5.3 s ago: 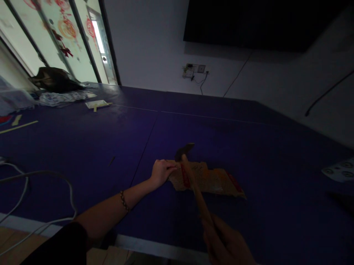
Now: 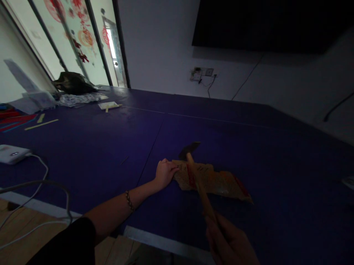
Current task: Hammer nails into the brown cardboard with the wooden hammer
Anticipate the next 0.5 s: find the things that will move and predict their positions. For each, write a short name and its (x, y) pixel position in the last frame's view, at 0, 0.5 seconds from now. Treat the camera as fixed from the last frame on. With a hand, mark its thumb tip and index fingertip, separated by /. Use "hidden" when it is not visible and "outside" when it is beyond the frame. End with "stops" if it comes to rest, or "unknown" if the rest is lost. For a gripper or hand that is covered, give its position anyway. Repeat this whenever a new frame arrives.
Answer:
hammer with wooden handle: (200, 185) (192, 188)
right hand: (200, 215)/(197, 224) (195, 213)/(190, 220)

